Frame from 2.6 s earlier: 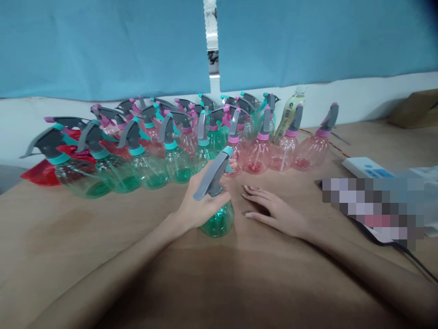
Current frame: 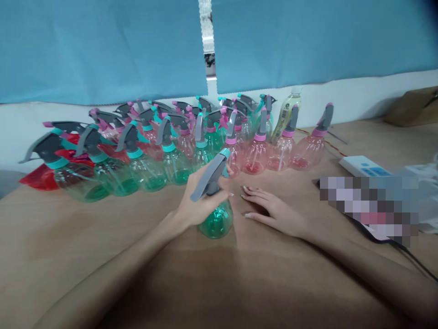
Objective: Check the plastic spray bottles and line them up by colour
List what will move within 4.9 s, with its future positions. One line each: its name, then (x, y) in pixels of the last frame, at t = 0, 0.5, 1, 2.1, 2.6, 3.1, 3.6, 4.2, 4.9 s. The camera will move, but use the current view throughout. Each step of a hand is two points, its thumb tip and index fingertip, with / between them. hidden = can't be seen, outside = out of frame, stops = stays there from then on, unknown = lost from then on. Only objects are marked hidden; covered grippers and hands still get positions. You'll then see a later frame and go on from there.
green spray bottle with grey trigger head: hidden (216, 200) (205, 210) (20, 218) (30, 204) (38, 192) (37, 181) stops
green spray bottle with grey trigger head: (73, 172) (73, 172) (73, 172) (73, 172) (79, 184) (71, 193) (56, 264) (172, 250) (210, 208)

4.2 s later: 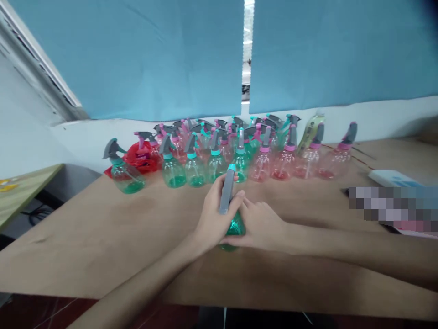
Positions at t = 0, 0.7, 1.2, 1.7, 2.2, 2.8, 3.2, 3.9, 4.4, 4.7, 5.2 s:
green spray bottle with grey trigger head: (231, 216) (256, 192) stops
left hand: (242, 193)/(238, 176) (261, 178)/(262, 176) (263, 179)/(260, 179) (261, 180)/(263, 177) (262, 179)/(262, 174) (263, 178)/(261, 175) (263, 178)/(261, 176) (264, 178)/(262, 176) (261, 181)/(260, 178) stops
right hand: (219, 244)/(223, 204) (264, 202)/(257, 192) stops

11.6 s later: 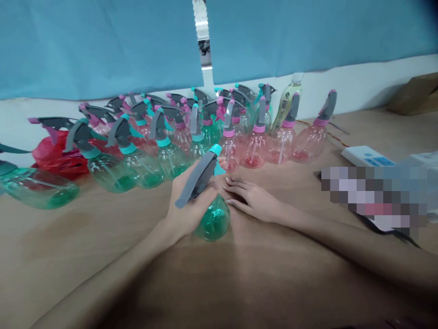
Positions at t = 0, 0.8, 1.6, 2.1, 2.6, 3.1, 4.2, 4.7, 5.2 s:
green spray bottle with grey trigger head: hidden hidden (209, 201) (210, 203) (210, 203) (210, 204) (101, 253) (23, 227) (60, 190)
right hand: (228, 203)/(222, 189) (228, 203)/(222, 188) (228, 203)/(222, 188) (228, 203)/(221, 187) (228, 203)/(222, 189) (228, 203)/(222, 191) (106, 280)/(127, 238) (58, 226)/(66, 207) (90, 185)/(98, 165)

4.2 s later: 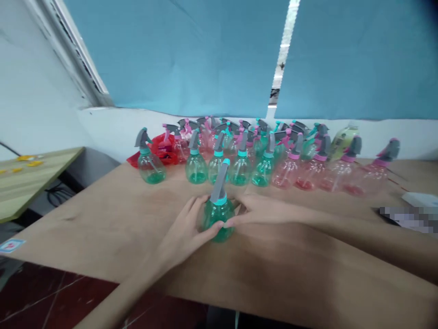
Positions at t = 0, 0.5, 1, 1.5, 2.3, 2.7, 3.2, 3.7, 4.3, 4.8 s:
green spray bottle with grey trigger head: (219, 208) (161, 183) (170, 167) (171, 163) (172, 158) stops
green spray bottle with grey trigger head: (196, 162) (196, 162) (196, 162) (194, 162) (193, 179) (227, 212) (284, 210) (287, 202) (291, 200) (292, 201)
left hand: (220, 223)/(214, 200) (166, 185)/(160, 177) (175, 168)/(165, 161) (175, 165)/(167, 158) (174, 181)/(169, 175) (241, 203)/(226, 173) (297, 189)/(300, 173) (298, 187)/(303, 181) (300, 187)/(305, 183) (301, 187)/(305, 184)
right hand: (225, 226)/(222, 208) (178, 188)/(179, 178) (195, 167)/(198, 156) (187, 165)/(197, 156) (187, 184)/(196, 173) (227, 223)/(228, 204) (299, 227)/(289, 201) (291, 216)/(283, 198) (285, 211)/(276, 197) (285, 210)/(276, 197)

